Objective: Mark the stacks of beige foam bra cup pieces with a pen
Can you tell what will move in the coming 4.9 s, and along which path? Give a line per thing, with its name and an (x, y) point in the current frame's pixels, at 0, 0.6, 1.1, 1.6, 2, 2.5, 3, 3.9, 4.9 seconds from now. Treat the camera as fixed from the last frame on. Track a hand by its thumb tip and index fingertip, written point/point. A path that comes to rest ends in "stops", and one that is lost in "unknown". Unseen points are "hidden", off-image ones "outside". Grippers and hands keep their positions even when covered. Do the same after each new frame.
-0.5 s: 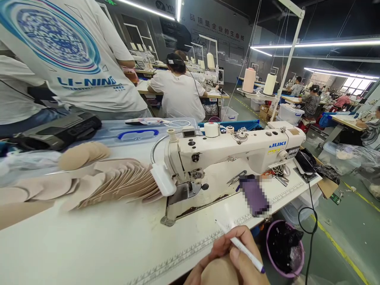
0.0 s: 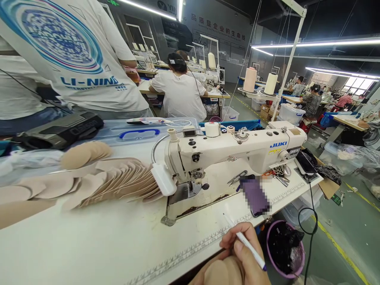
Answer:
white pen with purple end: (247, 245) (256, 237) (241, 269) (246, 261) (252, 264) (247, 231) (249, 232) (244, 240) (240, 243)
fanned stack of small beige foam pieces: (223, 273) (210, 271) (202, 262) (200, 261) (196, 263) (199, 268) (198, 270) (200, 272) (202, 273)
right hand: (239, 242)/(233, 237) (245, 235)/(242, 225) (222, 268)/(223, 272) (229, 256)/(231, 258) (234, 257)/(232, 253) (244, 225)/(242, 238) (245, 229)/(243, 240) (239, 235)/(236, 248) (232, 243)/(229, 252)

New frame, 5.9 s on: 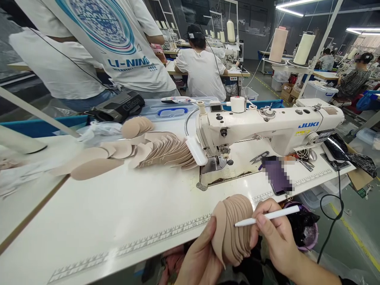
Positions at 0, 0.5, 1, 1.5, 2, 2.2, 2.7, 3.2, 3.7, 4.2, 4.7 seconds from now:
white pen with purple end: (267, 216) (265, 221) (266, 220) (268, 222) (270, 212) (260, 224) (261, 228) (273, 197) (275, 198) (270, 202) (269, 205)
fanned stack of small beige foam pieces: (233, 230) (234, 229) (235, 228) (235, 228) (232, 236) (234, 230) (223, 221) (223, 225) stops
left hand: (215, 218)/(227, 208) (216, 217)/(229, 207) (218, 215)/(230, 206) (218, 214)/(231, 207) (230, 239)/(222, 192) (237, 247)/(221, 190) (211, 220)/(218, 196) (213, 236)/(207, 208) (212, 225)/(212, 208) (215, 228)/(211, 207) (209, 227)/(210, 207)
right hand: (260, 216)/(255, 223) (256, 222)/(252, 227) (257, 220)/(253, 227) (260, 223)/(254, 227) (255, 214)/(250, 201) (239, 247)/(242, 209) (240, 237)/(248, 206) (267, 191)/(263, 203) (271, 191)/(266, 205) (265, 197)/(263, 210) (263, 200)/(259, 213)

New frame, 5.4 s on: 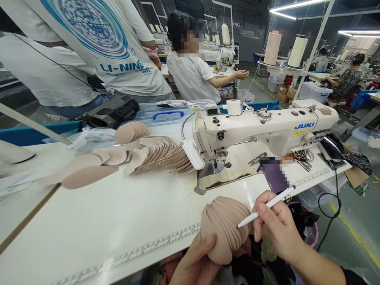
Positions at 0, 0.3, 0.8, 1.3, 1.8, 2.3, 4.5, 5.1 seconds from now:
white pen with purple end: (267, 207) (265, 209) (264, 210) (262, 213) (262, 217) (260, 218) hidden hidden
fanned stack of small beige foam pieces: (225, 229) (226, 229) (226, 228) (226, 228) (226, 227) (226, 226) (178, 125) (178, 125)
beige foam cup piece: hidden hidden hidden hidden hidden hidden (60, 196) (32, 235)
left hand: (213, 230)/(219, 206) (216, 230)/(219, 205) (217, 230)/(226, 211) (219, 229)/(229, 210) (219, 225)/(224, 200) (221, 227)/(224, 203) (112, 198)/(110, 190) (104, 203)/(121, 206)
right hand: (259, 204)/(256, 216) (257, 205)/(255, 219) (255, 208)/(252, 221) (253, 213)/(249, 223) (252, 217)/(250, 228) (250, 219)/(248, 230) unknown

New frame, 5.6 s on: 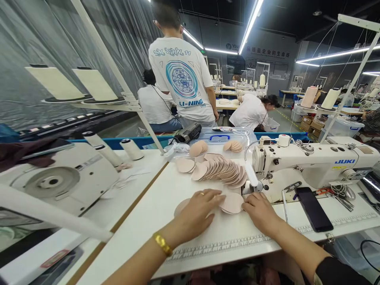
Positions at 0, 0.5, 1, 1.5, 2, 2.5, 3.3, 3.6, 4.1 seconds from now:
beige foam cup piece: (229, 203) (213, 210) (236, 215) (233, 226) hidden hidden hidden hidden hidden
beige foam cup piece: (239, 203) (251, 215) (251, 222) (257, 217) (249, 223) (249, 221) (250, 226) stops
stack of large beige foam pieces: hidden hidden hidden hidden (230, 175) (228, 174) (219, 183) (219, 183) (195, 197)
left hand: (211, 210)/(223, 202) (216, 216)/(215, 219) (241, 225)/(243, 220) (216, 227)/(232, 217) (187, 215)/(200, 196) (223, 183)/(223, 178) (203, 190)/(209, 196) (202, 189)/(209, 194) (177, 210)/(173, 214)
right hand: (247, 207)/(242, 211) (256, 217)/(260, 221) (254, 221)/(257, 223) (264, 216)/(263, 208) (259, 214)/(254, 213) (255, 209)/(249, 207) (248, 200)/(242, 201) (248, 200)/(243, 201) (250, 205)/(243, 202)

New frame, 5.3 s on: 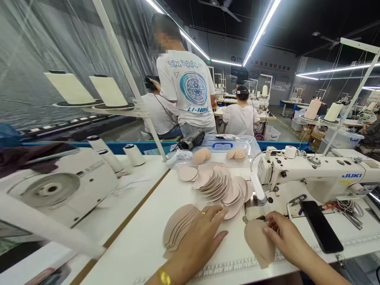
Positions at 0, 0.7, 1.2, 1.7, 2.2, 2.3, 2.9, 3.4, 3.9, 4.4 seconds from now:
small bunch of large beige foam pieces: (235, 199) (236, 188) (228, 197) (247, 230) (259, 239) (260, 239) (260, 240) (259, 237) stops
beige foam cup piece: hidden hidden hidden (236, 200) (237, 200) (238, 206) (179, 225) hidden hidden hidden
left hand: (218, 227)/(226, 214) (229, 205)/(231, 208) (225, 201)/(225, 205) (238, 236)/(246, 240) (238, 216)/(246, 218) (236, 215)/(246, 216) (167, 237)/(163, 230) (204, 203)/(209, 200) (192, 200)/(194, 205) (194, 194)/(201, 193)
right hand: (267, 229)/(266, 226) (249, 205)/(246, 191) unknown

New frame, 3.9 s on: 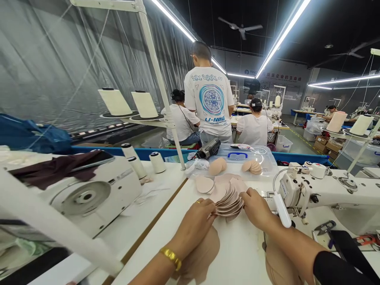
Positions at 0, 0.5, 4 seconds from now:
small bunch of large beige foam pieces: (282, 265) (282, 265) outside
left hand: (211, 215)/(213, 221) (212, 207)/(220, 206) outside
right hand: (249, 205)/(240, 200) (245, 199)/(238, 199) outside

